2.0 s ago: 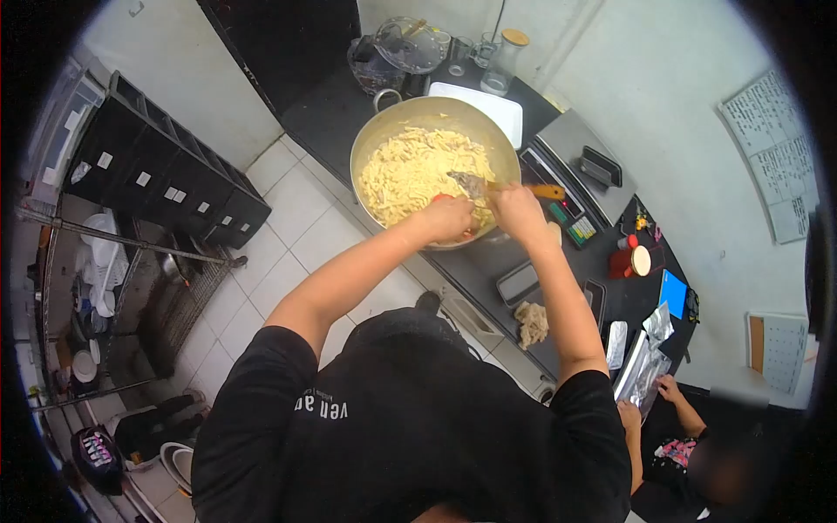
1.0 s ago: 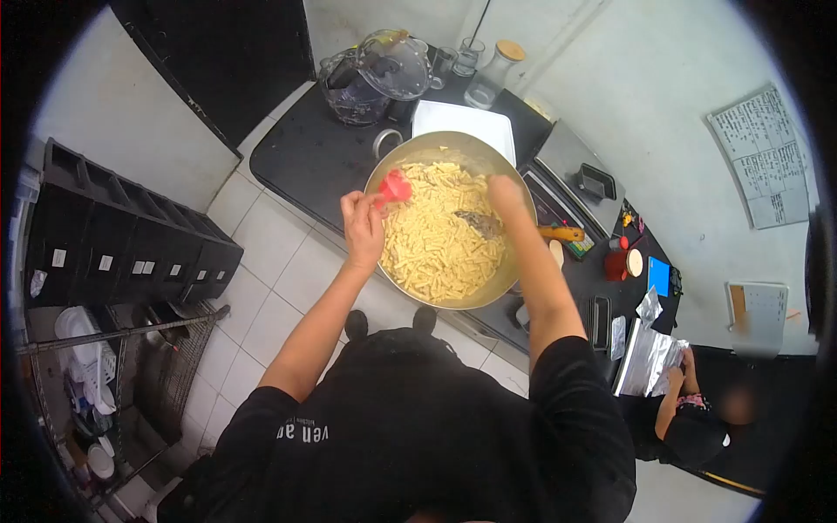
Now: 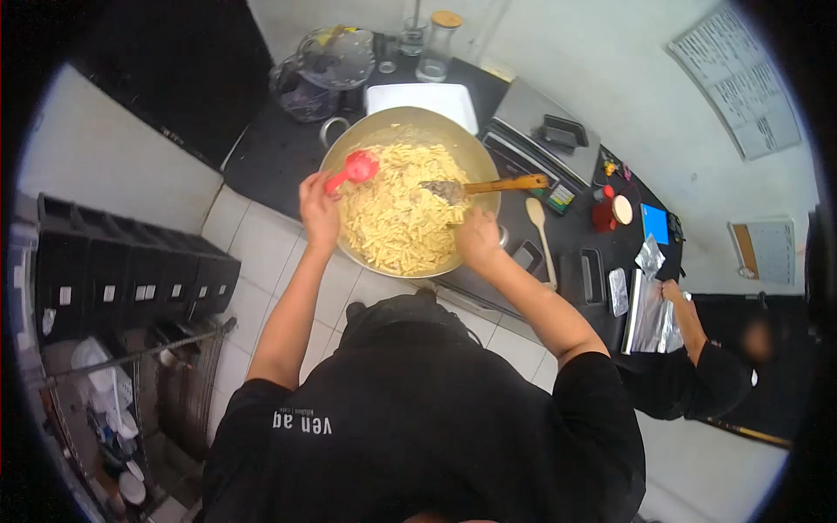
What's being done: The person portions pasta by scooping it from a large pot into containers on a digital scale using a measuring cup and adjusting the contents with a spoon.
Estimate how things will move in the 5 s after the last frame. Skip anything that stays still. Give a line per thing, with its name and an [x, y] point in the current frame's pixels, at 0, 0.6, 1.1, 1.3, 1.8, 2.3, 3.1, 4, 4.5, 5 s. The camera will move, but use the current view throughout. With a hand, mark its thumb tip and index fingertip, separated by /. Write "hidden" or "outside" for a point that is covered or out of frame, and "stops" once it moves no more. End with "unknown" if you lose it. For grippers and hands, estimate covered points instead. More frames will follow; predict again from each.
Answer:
red measuring cup: [358, 167] [383, 168] [413, 140] [429, 142] [402, 169] [400, 175] [457, 148] [621, 121] [610, 117] [584, 116]
metal spoon: hidden [453, 237] [444, 245] [444, 258] [441, 234] hidden hidden hidden hidden [445, 254]
left hand: [322, 193]/[329, 172] [349, 207]/[347, 193] [420, 242]/[430, 224] [441, 251]/[451, 247] [466, 268]/[462, 260] [463, 270]/[458, 259] [463, 283]/[482, 238] [557, 123]/[542, 120] [539, 104]/[530, 88] [525, 112]/[516, 100]
right hand: [459, 235]/[464, 235] [435, 211]/[449, 215] [441, 159]/[438, 153] [450, 150]/[456, 150] [415, 174]/[403, 166] [413, 177]/[415, 185] [478, 159]/[473, 166] [633, 137]/[625, 135] [619, 131]/[613, 132] [594, 131]/[592, 128]

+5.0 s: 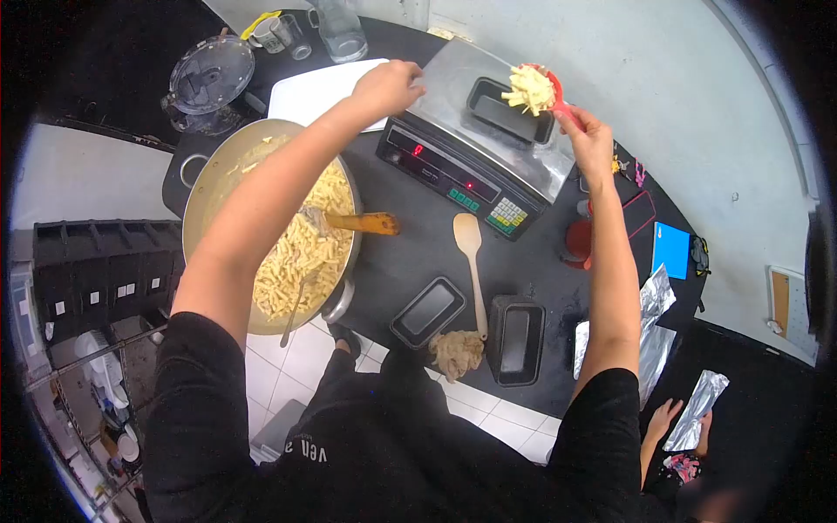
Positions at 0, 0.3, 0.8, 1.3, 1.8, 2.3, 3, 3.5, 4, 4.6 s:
red measuring cup: [543, 89] [532, 87] [533, 96] [560, 89] [264, 162] [258, 205] [241, 204] [253, 208] [317, 154] [543, 94]
left hand: [424, 93]/[417, 75] [450, 104]/[448, 94] [364, 98]/[366, 82] [183, 253]/[157, 238] [188, 270]/[170, 263] [192, 268]/[168, 255] [196, 270]/[169, 255] [198, 268]/[172, 252] [193, 270]/[178, 254] [196, 269]/[183, 256]
right hand: [558, 114]/[561, 108] [549, 114]/[551, 107] [560, 129]/[559, 117] [572, 122]/[576, 120] [290, 174]/[296, 171] [260, 216]/[275, 207] [255, 211]/[264, 217] [270, 222]/[275, 224] [351, 175]/[349, 187] [556, 119]/[563, 113]

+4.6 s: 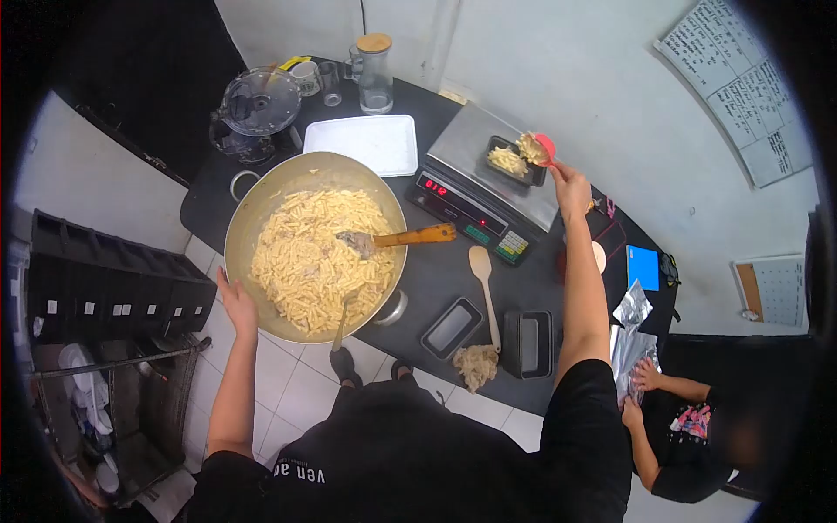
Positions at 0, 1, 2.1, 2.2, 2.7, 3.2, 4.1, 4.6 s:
red measuring cup: [541, 149] [539, 154] [293, 213] [286, 228] [305, 219] [301, 242] [316, 240] [501, 143]
right hand: [551, 167]/[555, 162] [552, 175]/[556, 170] [312, 218]/[314, 218] [304, 234]/[307, 230] [317, 227]/[322, 221] [314, 244]/[325, 250] [339, 250]/[342, 258] [530, 169]/[523, 173]

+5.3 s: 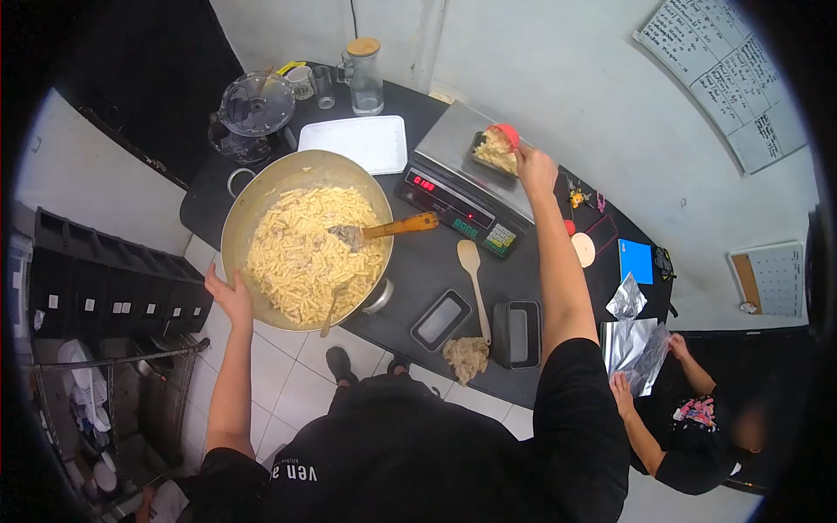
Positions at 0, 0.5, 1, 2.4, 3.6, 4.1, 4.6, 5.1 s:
red measuring cup: [505, 137] [503, 137] [519, 140] [291, 223] [310, 232] [308, 217] [507, 134] [522, 149]
right hand: [516, 151]/[519, 148] [523, 157]/[519, 151] [535, 163]/[534, 154] [304, 222]/[314, 218] [321, 233]/[332, 229] [329, 223]/[338, 225] [528, 152]/[526, 154] [535, 166]/[536, 163]

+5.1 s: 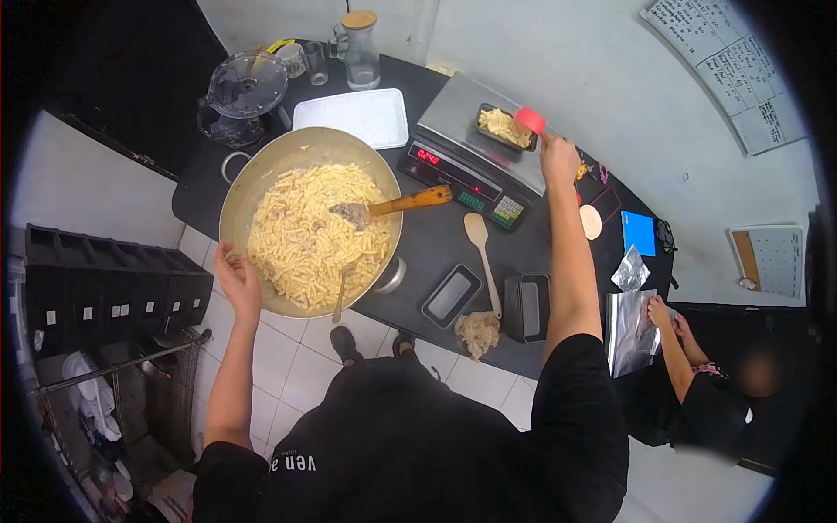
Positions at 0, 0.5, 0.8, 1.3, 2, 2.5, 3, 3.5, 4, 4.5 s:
red measuring cup: [530, 122] [548, 122] [485, 80] [288, 209] [296, 214] [313, 204] [332, 210] [443, 131] [533, 121] [532, 123]
right hand: [543, 139]/[544, 135] [556, 140]/[561, 137] [510, 105]/[504, 112] [301, 208]/[306, 205] [314, 210]/[322, 206] [334, 205]/[340, 204] [362, 220]/[362, 219] [476, 154]/[472, 163] [543, 135]/[547, 133] [543, 135]/[546, 133]

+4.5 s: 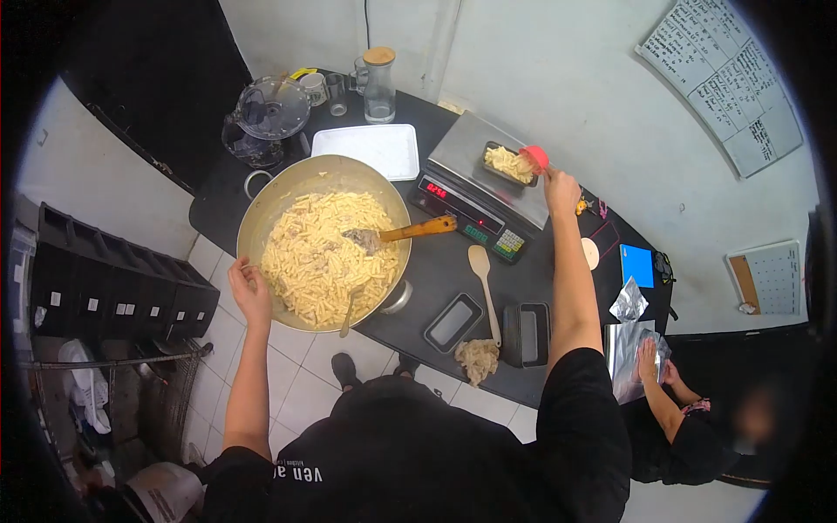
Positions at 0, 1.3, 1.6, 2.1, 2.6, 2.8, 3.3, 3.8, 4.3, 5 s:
red measuring cup: [534, 160] [530, 148] [520, 145] [521, 145] [334, 202] [317, 211] [309, 229] [324, 226] [323, 227] [332, 229]
right hand: [543, 171]/[546, 169] [543, 161]/[548, 160] [534, 163]/[535, 157] [530, 166]/[534, 163] [360, 200]/[360, 196] [333, 207]/[337, 209] [325, 228]/[327, 225] [339, 222]/[342, 220] [338, 218]/[346, 217] [359, 240]/[360, 237]

